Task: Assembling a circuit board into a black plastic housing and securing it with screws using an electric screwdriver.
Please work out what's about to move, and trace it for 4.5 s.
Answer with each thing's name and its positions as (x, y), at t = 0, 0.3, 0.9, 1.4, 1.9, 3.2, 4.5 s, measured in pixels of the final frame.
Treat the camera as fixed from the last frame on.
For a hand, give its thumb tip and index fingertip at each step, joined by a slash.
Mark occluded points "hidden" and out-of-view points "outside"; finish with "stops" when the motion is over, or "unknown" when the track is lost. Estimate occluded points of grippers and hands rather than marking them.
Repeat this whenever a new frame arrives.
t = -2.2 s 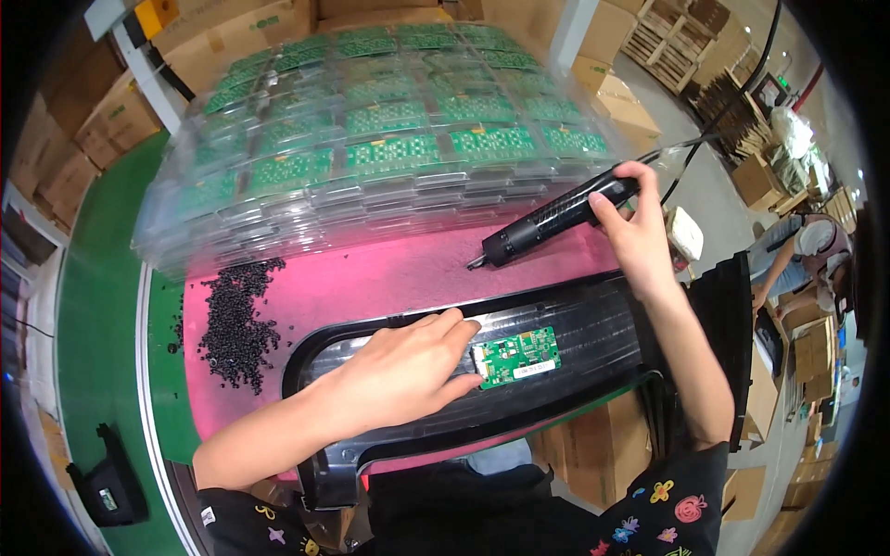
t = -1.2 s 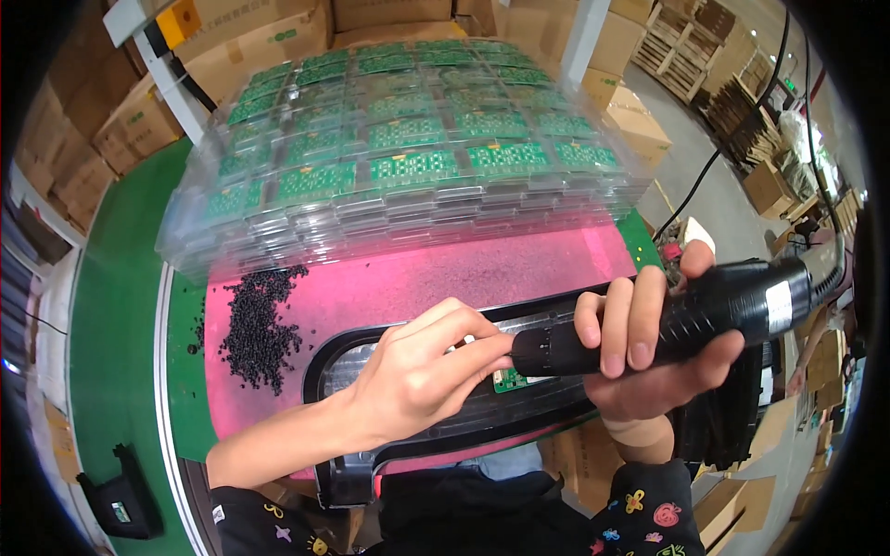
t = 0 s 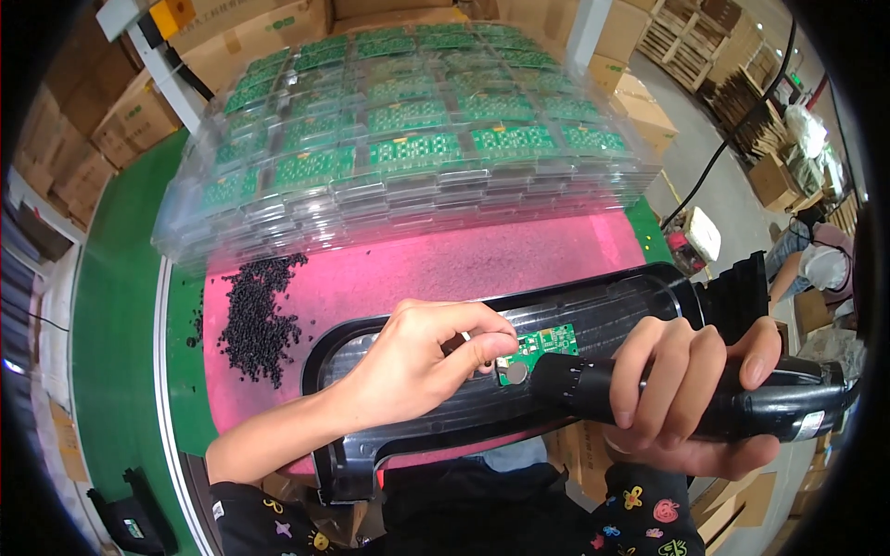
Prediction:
black electric screwdriver: (688, 393) (674, 404) (704, 377) (692, 295) (683, 285) (685, 390) (664, 348)
left hand: (502, 345)/(506, 342) (504, 342)/(511, 339) (493, 341)/(497, 329) (492, 400)/(488, 383) (474, 408)/(465, 394) (508, 370)/(522, 361) (483, 339)/(487, 332)
right hand: (766, 455)/(760, 353) (738, 484)/(742, 373) (763, 445)/(757, 342) (691, 304)/(660, 258) (676, 299)/(650, 253) (764, 453)/(764, 358) (709, 412)/(674, 300)

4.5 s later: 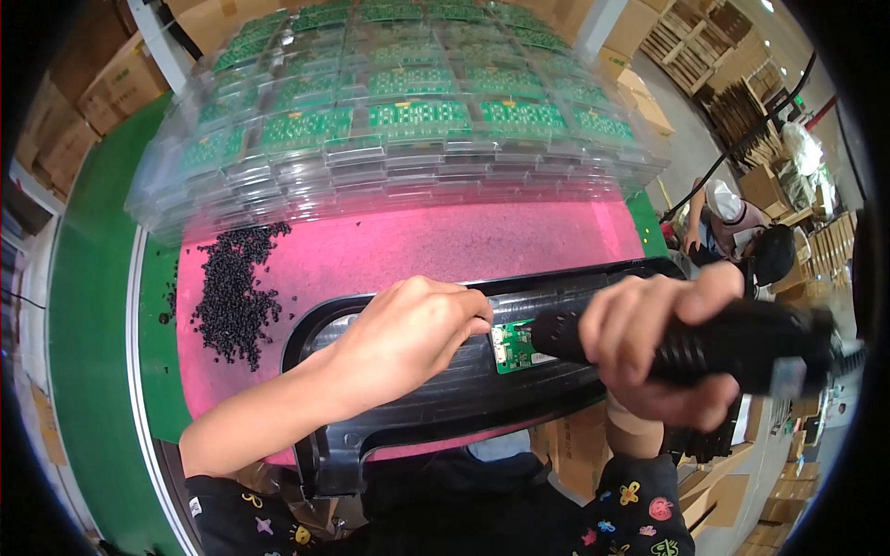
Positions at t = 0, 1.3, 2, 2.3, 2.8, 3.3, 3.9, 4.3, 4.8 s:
black electric screwdriver: (688, 345) (645, 283) (690, 369) (673, 363) (665, 375) (676, 397) (666, 391) (656, 364) (650, 369)
left hand: (478, 323)/(482, 316) (474, 337)/(471, 324) (502, 360)/(511, 347) (478, 365)/(475, 349) (484, 373)/(481, 356) (480, 380)/(484, 364) (479, 378)/(483, 364) (474, 351)/(471, 338) (484, 343)/(472, 326)
right hand: (730, 412)/(699, 296) (546, 319)/(560, 244) (781, 431)/(761, 326) (709, 421)/(665, 322) (709, 433)/(669, 343) (727, 459)/(713, 370) (710, 470)/(690, 358) (662, 421)/(619, 325) (571, 453)/(555, 357)

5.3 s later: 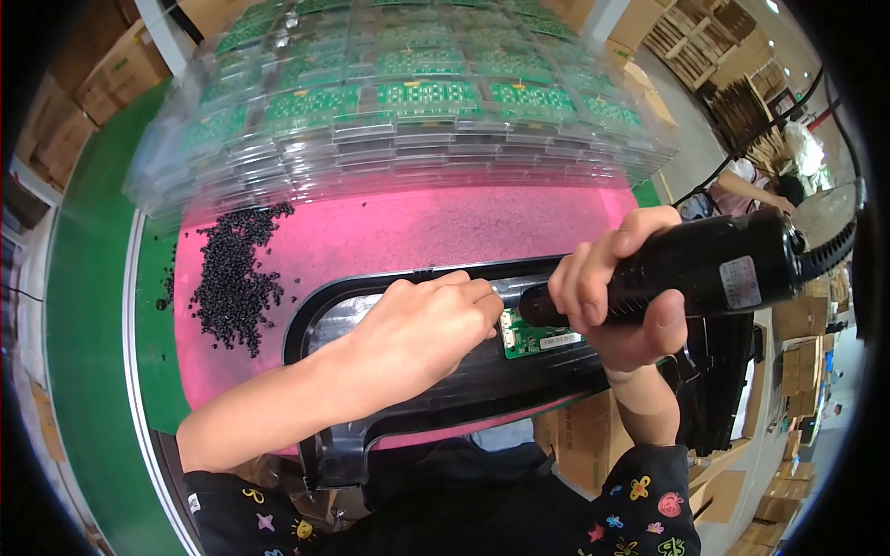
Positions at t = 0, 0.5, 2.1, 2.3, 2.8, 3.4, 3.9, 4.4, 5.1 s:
black electric screwdriver: (665, 275) (652, 259) (711, 308) (708, 290) (615, 194) stops
black plastic housing: (489, 345) (489, 345) (489, 345) (489, 345) (506, 333) (47, 297) (69, 349) (69, 406) (69, 406)
green circuit board: (540, 331) (540, 331) (540, 331) (540, 331) (513, 328) (32, 272) (66, 368) (66, 416) (66, 416)
black plastic housing: hidden hidden hidden hidden (803, 360) (735, 333) (764, 278) (538, 337) (489, 348)
left hand: (487, 334)/(481, 317) (486, 326)/(480, 314) (472, 289)/(471, 251) (445, 268)/(461, 225) (339, 309)/(341, 293) (63, 411)/(59, 384) (62, 375)/(72, 365) (412, 326)/(408, 244) (402, 306)/(381, 287)
right hand: (690, 298)/(622, 232) (616, 324)/(571, 241) (699, 333)/(661, 270) (721, 318)/(671, 254) (744, 280)/(757, 244) (731, 342)/(742, 336) (761, 326)/(769, 320) (598, 398)/(592, 390) (561, 50)/(524, 14)

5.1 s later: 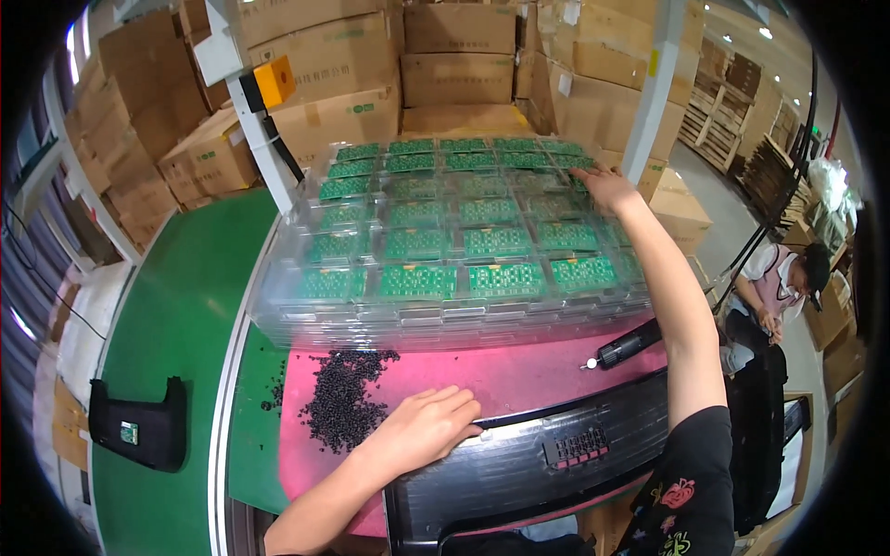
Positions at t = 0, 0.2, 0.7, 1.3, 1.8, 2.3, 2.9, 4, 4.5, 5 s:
black electric screwdriver: (640, 341) (640, 341) (640, 341) (640, 341) (640, 341) (640, 341) (648, 305) (697, 437) (693, 454) (693, 451)
green circuit board: (573, 163) (574, 161) (576, 350) (568, 448) (564, 449) (571, 445) stops
left hand: (479, 431)/(465, 417) (478, 428)/(465, 415) (518, 436)/(508, 360) (538, 473)/(542, 434) (533, 476)/(539, 434) (462, 399)/(463, 367) (374, 406)/(379, 395) (566, 450)/(572, 434) (560, 449)/(561, 433) (557, 445)/(565, 435)
right hand: (604, 198)/(572, 167) (603, 189)/(576, 149) (589, 388)/(592, 288) (601, 463)/(602, 420) (600, 463)/(600, 419) (660, 408)/(676, 361) (662, 294)/(694, 262) (783, 442)/(753, 393) (754, 499)/(753, 438) (749, 495)/(740, 434)

